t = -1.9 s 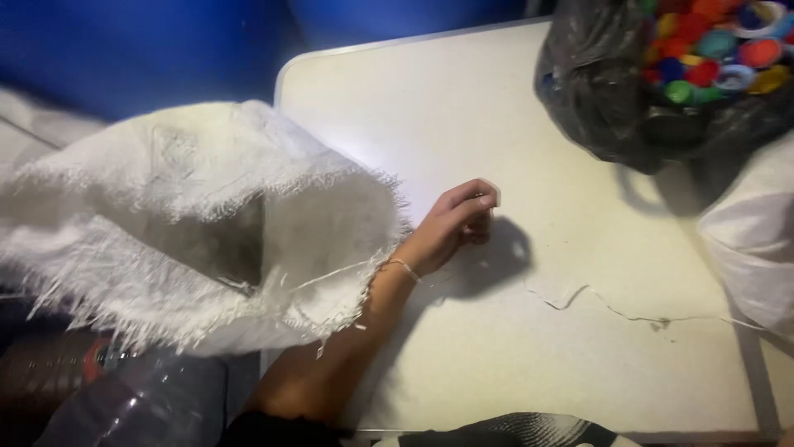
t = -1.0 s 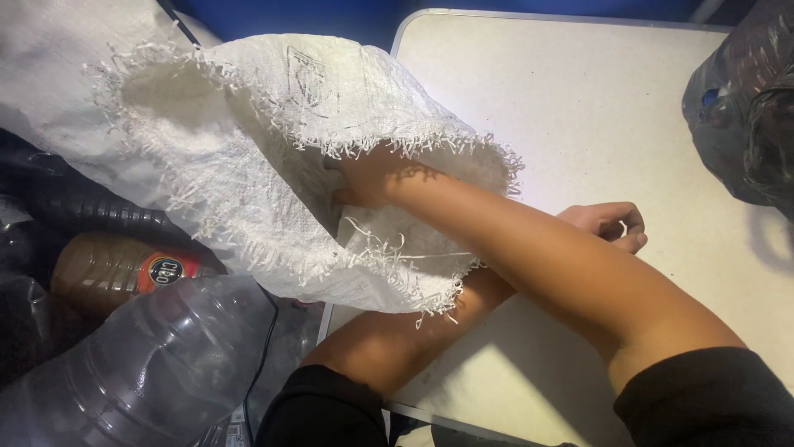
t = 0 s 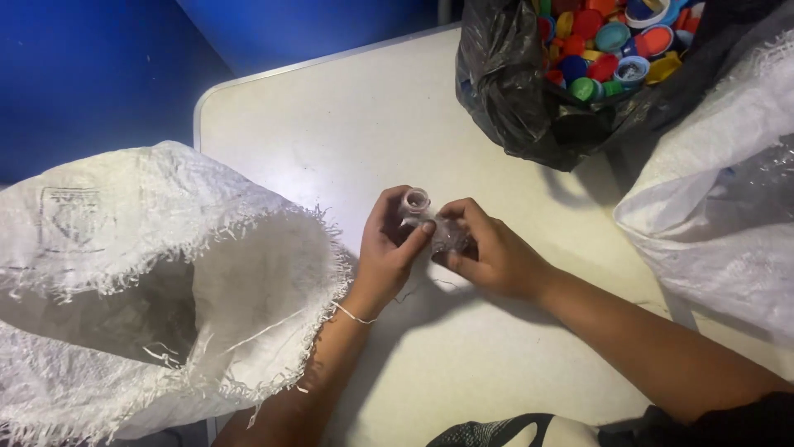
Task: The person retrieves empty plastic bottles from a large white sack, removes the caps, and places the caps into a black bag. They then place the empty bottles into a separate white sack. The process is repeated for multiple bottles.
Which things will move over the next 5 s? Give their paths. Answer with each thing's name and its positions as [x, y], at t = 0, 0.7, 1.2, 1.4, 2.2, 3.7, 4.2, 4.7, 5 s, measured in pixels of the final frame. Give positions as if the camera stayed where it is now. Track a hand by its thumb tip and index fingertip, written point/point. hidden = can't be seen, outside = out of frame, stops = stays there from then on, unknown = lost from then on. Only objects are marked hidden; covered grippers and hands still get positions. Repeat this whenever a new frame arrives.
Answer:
small clear plastic bottle with red neck ring: [437, 230] [434, 214] [426, 221] [438, 215] [458, 187] [450, 267] [445, 262] stops
left hand: [439, 231]/[426, 199] [419, 218]/[411, 191] [404, 217]/[407, 183] [421, 225]/[420, 197] [442, 237]/[438, 210] [440, 237]/[435, 259] [445, 247]/[441, 256] stops
right hand: [450, 258]/[440, 222] [460, 239]/[455, 218] [472, 215]/[448, 225] [452, 241]/[452, 229] [463, 219]/[457, 216] [453, 235]/[453, 245] [498, 197]/[505, 198] [562, 44]/[567, 23] [559, 53]/[569, 27]

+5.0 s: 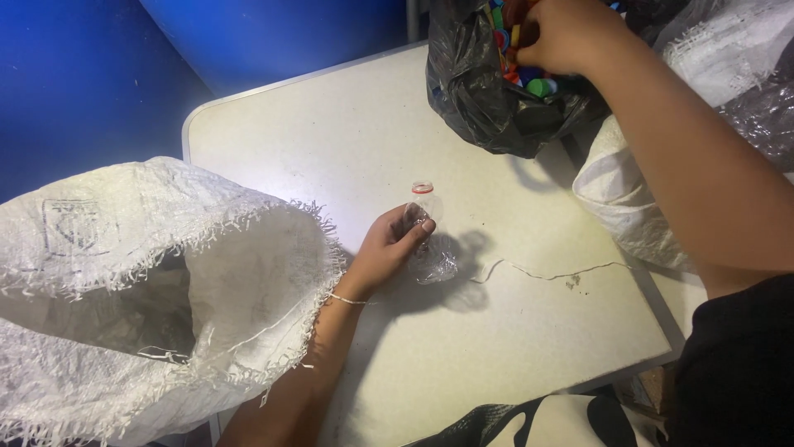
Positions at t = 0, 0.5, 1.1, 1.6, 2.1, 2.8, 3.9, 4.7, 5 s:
small clear plastic bottle with red neck ring: [429, 238] [418, 232] [424, 243] [411, 261] [420, 259] [489, 186] hidden hidden hidden
red bottle cap: hidden [443, 173] [438, 200] [434, 215] [445, 183] [461, 137] hidden hidden hidden
left hand: [430, 225]/[424, 234] [421, 228]/[428, 205] [425, 219]/[435, 207] [425, 231]/[445, 241] [439, 235]/[446, 228] [409, 201]/[426, 178] [405, 220]/[411, 211] [414, 237]/[417, 224] [412, 246]/[417, 234]
right hand: [521, 58]/[528, 37] [455, 176]/[452, 165] [450, 205]/[432, 189] [430, 221]/[441, 213] [430, 205]/[446, 223] [505, 207]/[504, 202] [638, 166]/[648, 164] [201, 312]/[178, 301] [205, 312]/[188, 297]

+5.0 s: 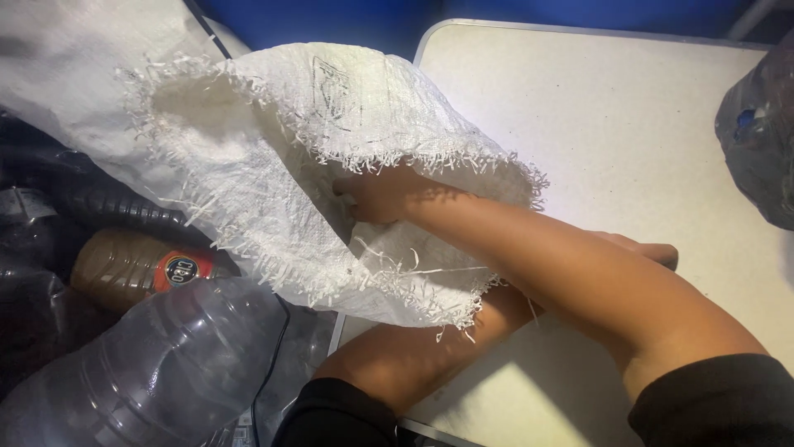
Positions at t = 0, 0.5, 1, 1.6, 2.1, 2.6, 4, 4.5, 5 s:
clear contoured plastic bottle: hidden [484, 193] [595, 226] [593, 232] [580, 220] [591, 252] [586, 231] [560, 248] [558, 247]
left hand: [565, 258]/[574, 249] [592, 256]/[604, 251] [597, 227]/[603, 190] [580, 212]/[586, 194] [570, 201]/[575, 188] [578, 212]/[590, 196] [583, 213]/[600, 194] [566, 200]/[592, 209] [561, 202]/[589, 221]
right hand: [350, 216]/[338, 195] [506, 242]/[489, 188] [657, 249]/[604, 241] [644, 248]/[590, 252] [591, 268]/[612, 238] [627, 263]/[577, 272] [605, 263]/[590, 263] outside outside

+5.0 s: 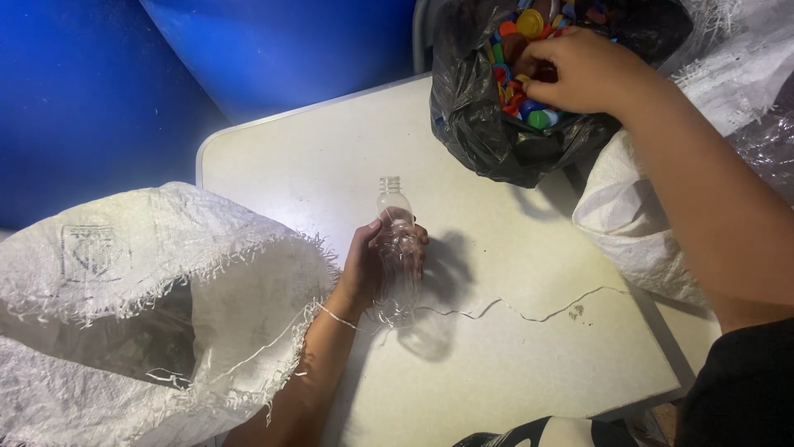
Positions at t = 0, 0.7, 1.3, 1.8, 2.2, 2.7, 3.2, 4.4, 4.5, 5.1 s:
clear contoured plastic bottle: [397, 255] [399, 254] [399, 254] [404, 259] [407, 264] [407, 272] [411, 275] [407, 278] [408, 273] [421, 195]
yellow bottle cap: hidden hidden hidden [431, 177] [431, 198] [433, 206] hidden hidden hidden [376, 125]
left hand: [377, 220]/[410, 222] [381, 219]/[409, 219] [383, 219]/[412, 220] [395, 230]/[425, 227] [404, 236]/[434, 236] [405, 243]/[439, 247] [418, 246]/[442, 253] [408, 240]/[436, 258] [401, 233]/[428, 240] [367, 215]/[389, 189]
right hand: [527, 88]/[522, 69] [519, 97]/[523, 77] [521, 95]/[531, 66] [440, 183]/[428, 171] [443, 208]/[423, 188] [438, 217]/[433, 204] [428, 202]/[465, 219] [422, 203]/[459, 223] [423, 197]/[460, 215] [447, 239]/[436, 203]

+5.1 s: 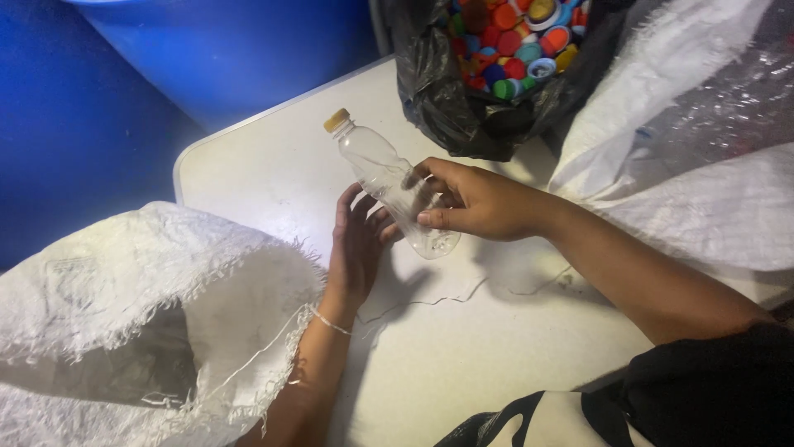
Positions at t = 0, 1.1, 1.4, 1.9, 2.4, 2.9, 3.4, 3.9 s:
left hand: [343, 213]/[364, 183] [628, 188]/[632, 156] [602, 189]/[621, 166] [463, 265]/[477, 236] [321, 353]/[307, 320] [165, 405]/[143, 390] [179, 363]/[172, 346] [181, 361]/[156, 372]
right hand: [424, 227]/[410, 192] [653, 173]/[670, 122] [690, 134]/[692, 90] [668, 142]/[680, 112] [374, 305]/[357, 290] [226, 329]/[173, 324] [240, 348]/[226, 307] [301, 328]/[276, 308]

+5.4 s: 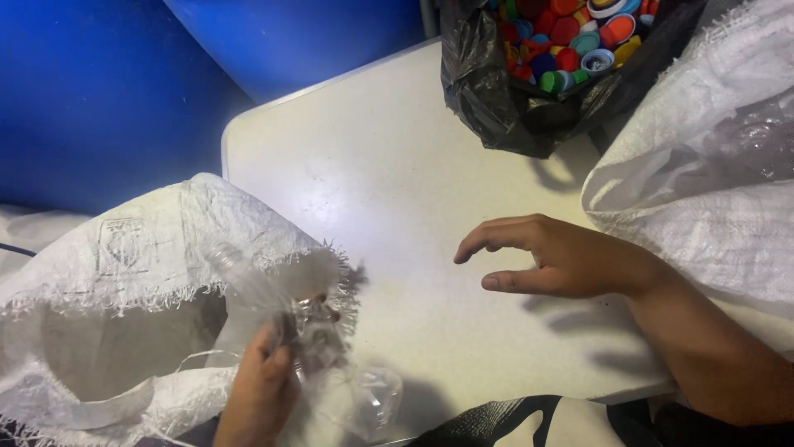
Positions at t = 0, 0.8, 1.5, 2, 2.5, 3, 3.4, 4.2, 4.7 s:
long-necked clear plastic bottle: [295, 317] [433, 193] [447, 202] [446, 209] [450, 210] [458, 220] [459, 230] [459, 232] [461, 238]
green bottle cap: [551, 82] [551, 82] [551, 82] [554, 88] [578, 58] [502, 127] [510, 145] [517, 152] [520, 170]
left hand: [281, 322]/[309, 299] [449, 224]/[450, 198] [450, 227]/[452, 195] [449, 229]/[455, 206] [449, 233]/[457, 202] [452, 242]/[464, 218] [446, 246]/[463, 227] [446, 246]/[465, 234] [448, 255]/[465, 235]
right hand: [485, 288]/[459, 260] [463, 251]/[470, 216] [549, 164]/[540, 157] [558, 111]/[558, 69] [569, 82]/[585, 41] [520, 131]/[494, 107] [530, 147]/[503, 125] [539, 152]/[519, 112] [506, 151]/[544, 170]

